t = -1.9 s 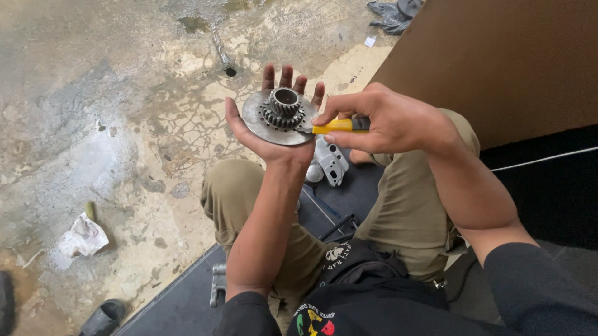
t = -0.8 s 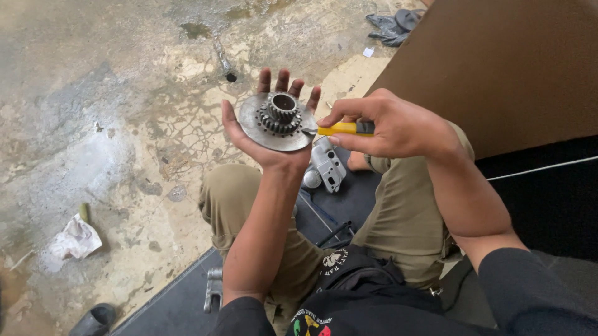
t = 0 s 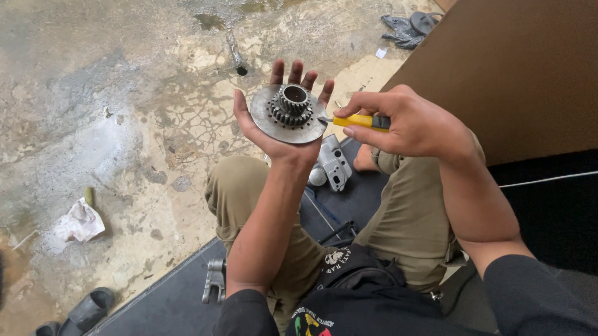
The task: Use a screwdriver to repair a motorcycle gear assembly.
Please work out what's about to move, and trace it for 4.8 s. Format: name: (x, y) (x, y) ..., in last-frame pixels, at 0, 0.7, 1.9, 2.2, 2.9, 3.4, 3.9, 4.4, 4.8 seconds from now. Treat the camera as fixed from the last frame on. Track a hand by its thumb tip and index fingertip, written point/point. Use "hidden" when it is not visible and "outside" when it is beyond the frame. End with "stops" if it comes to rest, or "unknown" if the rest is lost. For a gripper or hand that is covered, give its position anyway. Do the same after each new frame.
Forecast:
left hand: (237, 89)/(282, 65) (240, 89)/(284, 65) (248, 84)/(290, 64) (247, 87)/(289, 62) (250, 83)/(290, 61) stops
right hand: (347, 133)/(338, 118) (348, 132)/(339, 117) (351, 136)/(339, 119) (349, 131)/(343, 117) (347, 136)/(338, 123) (346, 139)/(336, 125) (345, 143)/(336, 132) (346, 147)/(334, 133) (346, 130)/(339, 117)

